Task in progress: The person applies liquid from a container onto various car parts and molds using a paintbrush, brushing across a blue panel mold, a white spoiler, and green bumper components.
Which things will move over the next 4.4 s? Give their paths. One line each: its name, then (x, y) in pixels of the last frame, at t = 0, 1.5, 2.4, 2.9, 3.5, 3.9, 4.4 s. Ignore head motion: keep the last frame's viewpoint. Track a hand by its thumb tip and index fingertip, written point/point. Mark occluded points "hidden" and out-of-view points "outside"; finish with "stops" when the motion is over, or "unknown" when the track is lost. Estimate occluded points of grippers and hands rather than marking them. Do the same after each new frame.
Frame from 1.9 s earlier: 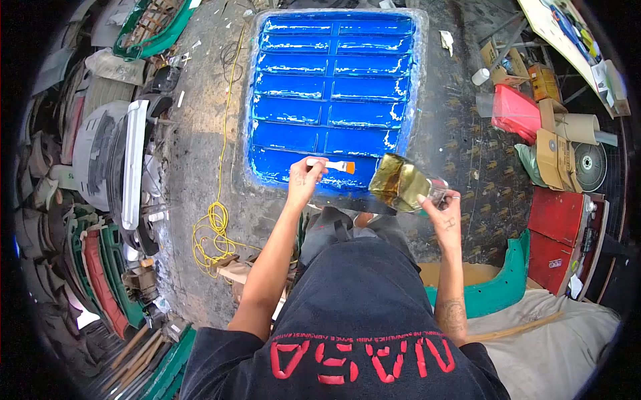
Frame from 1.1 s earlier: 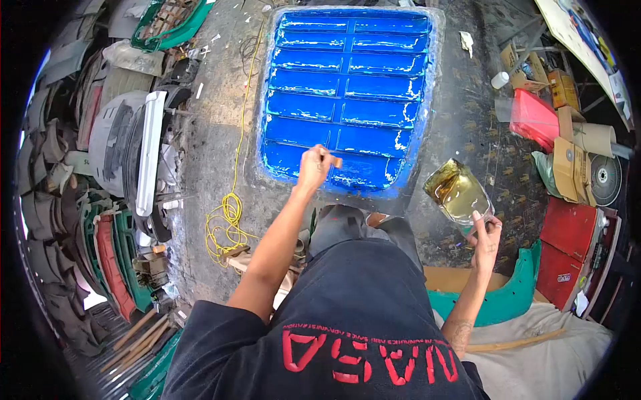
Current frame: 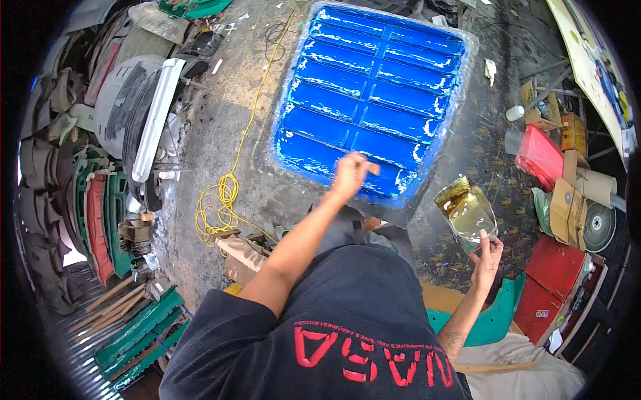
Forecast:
small paintbrush with orange bristles: (369, 166) (360, 161) (331, 168) (326, 174) (301, 140) (277, 136) (314, 156)
clear cut plastic container: (467, 212) (459, 199) (456, 197) (451, 199) (433, 186) (416, 181) (357, 167)
left hand: (367, 161)/(365, 165) (351, 156)/(356, 159) (326, 172)/(332, 169) (322, 173)/(327, 172) (294, 136)/(296, 141) (274, 132)/(275, 137) (307, 154)/(312, 152)
right hand: (484, 232)/(490, 235) (481, 217)/(485, 220) (475, 218)/(482, 220) (471, 221)/(478, 223) (454, 209)/(465, 212) (438, 205)/(452, 205) (364, 180)/(394, 175)

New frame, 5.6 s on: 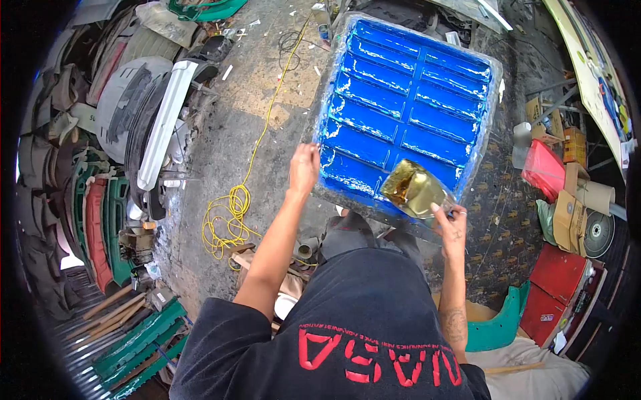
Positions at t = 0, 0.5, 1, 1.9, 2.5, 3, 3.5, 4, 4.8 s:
small paintbrush with orange bristles: (316, 147) (355, 165) (381, 172) (317, 150) (305, 174) (304, 182) (310, 183) (326, 179) (335, 163)
clear cut plastic container: (417, 191) (468, 209) (483, 211) (468, 211) (445, 229) (446, 229) (463, 205) (498, 185) (490, 201)
left hand: (315, 148)/(314, 147) (352, 169)/(354, 167) (377, 171)/(379, 172) (311, 144)/(309, 146) (288, 189)/(301, 180) (291, 196)/(302, 185) (300, 190)/(303, 187) (321, 197)/(326, 183) (326, 179)/(335, 166)
right hand: (434, 206)/(448, 205) (486, 230)/(490, 230) (500, 231)/(503, 229) (486, 233)/(489, 235) (457, 260)/(461, 261) (458, 260)/(463, 262) (483, 232)/(486, 234) (521, 203)/(522, 202) (514, 220)/(514, 218)

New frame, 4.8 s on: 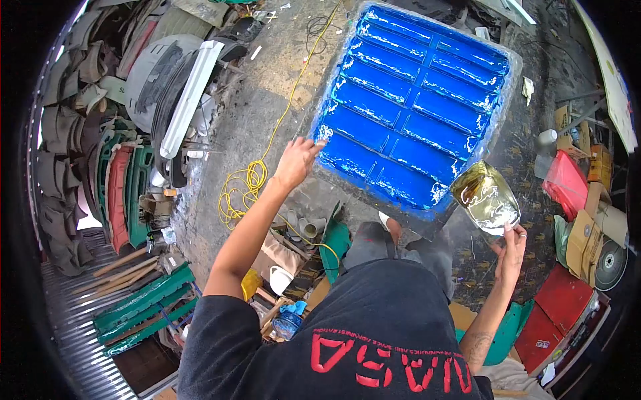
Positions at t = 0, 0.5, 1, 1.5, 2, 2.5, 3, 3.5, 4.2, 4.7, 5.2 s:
small paintbrush with orange bristles: (324, 141) (332, 151) (330, 134) (391, 168) (371, 155) (381, 159) (376, 172) (370, 172) (364, 172) (354, 197) (382, 201)
clear cut plastic container: (486, 199) (489, 194) (490, 191) (493, 191) (497, 194) (501, 196) (502, 196) (502, 198) (491, 192) (480, 162) (477, 155)
left hand: (314, 156)/(323, 144) (324, 165)/(334, 155) (332, 149)/(335, 140) (393, 184)/(398, 175) (373, 173)/(378, 164) (378, 165)/(379, 161) (366, 182)/(377, 175) (363, 182)/(373, 175) (353, 177)/(356, 173) (345, 206)/(347, 203) (383, 212)/(383, 200)
right hand: (509, 225)/(512, 223) (513, 215)/(517, 213) (515, 212)/(520, 211) (518, 215)/(519, 214) (521, 217)/(523, 215) (525, 220)/(527, 219) (525, 220)/(528, 219) (525, 223)/(529, 222) (514, 219)/(519, 216) (513, 175)/(516, 169) (511, 163)/(512, 155)

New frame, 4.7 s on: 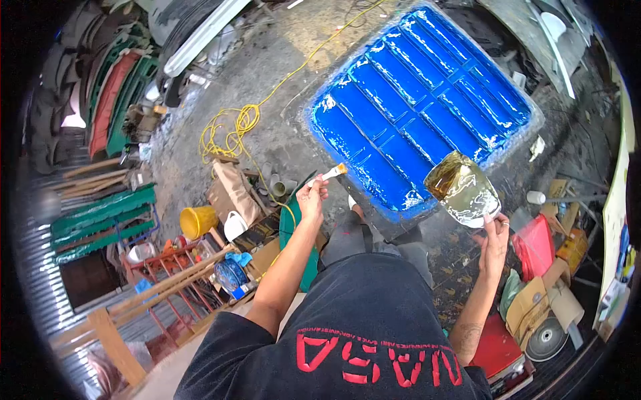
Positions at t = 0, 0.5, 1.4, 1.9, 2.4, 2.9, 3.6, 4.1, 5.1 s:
small paintbrush with orange bristles: (332, 173) (356, 187) (299, 115) (298, 103) (283, 101) (321, 74) (303, 30) (307, 24) (346, 10)
clear cut plastic container: (463, 190) (463, 183) (402, 189) (389, 179) (383, 127) (364, 147) (316, 123) (309, 87) (292, 71)
left hand: (320, 178)/(323, 176) (353, 198)/(357, 186) (291, 114)/(295, 113) (289, 98)/(295, 99) (272, 104)/(277, 100) (306, 83)/(317, 77) (294, 27)/(302, 28) (298, 16)/(303, 22) outside/(350, 4)
right hand: (488, 216)/(494, 212) (491, 204)/(495, 198) (422, 218)/(437, 217) (404, 209)/(421, 210) (399, 144)/(419, 146) (358, 168)/(374, 187) (303, 142)/(318, 159) (293, 103)/(308, 123) (265, 80)/(273, 104)

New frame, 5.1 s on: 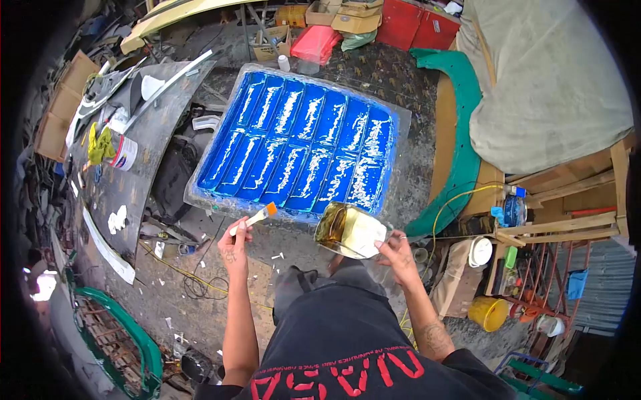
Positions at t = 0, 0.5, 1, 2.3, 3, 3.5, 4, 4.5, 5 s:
small paintbrush with orange bristles: (256, 217) (339, 155) (377, 109) (354, 205) (364, 156) (378, 140) (397, 118) (380, 154) (349, 127)
clear cut plastic container: (352, 232) (415, 237) (422, 264) (434, 221) (438, 240) (437, 252) (435, 222) (397, 174) (385, 165)
left hand: (241, 223)/(246, 219) (333, 155)/(333, 154) (381, 106)/(376, 109) (356, 204)/(351, 207) (373, 140)/(363, 143) (382, 104)/(373, 105) (391, 105)/(390, 112) (380, 153)/(382, 152) (341, 116)/(345, 122)
right hand: (378, 243)/(389, 232) (431, 257)/(438, 253) (433, 285)/(437, 287) (453, 238)/(454, 237) (453, 260)/(455, 260) (452, 271)/(454, 272) (449, 241)/(457, 240) (398, 181)/(418, 188) (391, 175)/(406, 189)

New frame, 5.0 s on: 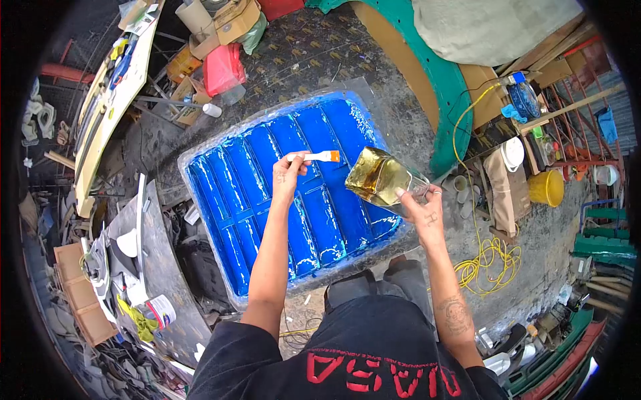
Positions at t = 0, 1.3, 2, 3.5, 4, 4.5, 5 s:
small paintbrush with orange bristles: (317, 156) (340, 145) (333, 160) (365, 380) (402, 382) (435, 381) (470, 378)
clear cut plastic container: (386, 180) (453, 235) (456, 251) (302, 368) outside outside outside
left hand: (301, 154)/(309, 154) (337, 153)/(343, 149) (331, 172)/(334, 163) (366, 384)/(370, 380) (405, 384)/(404, 380) (437, 382)/(436, 377) (470, 379)/(470, 375)
right hand: (400, 193)/(422, 186) (476, 259)/(481, 250) (477, 277)/(485, 269) (304, 370)/(298, 353) outside outside outside

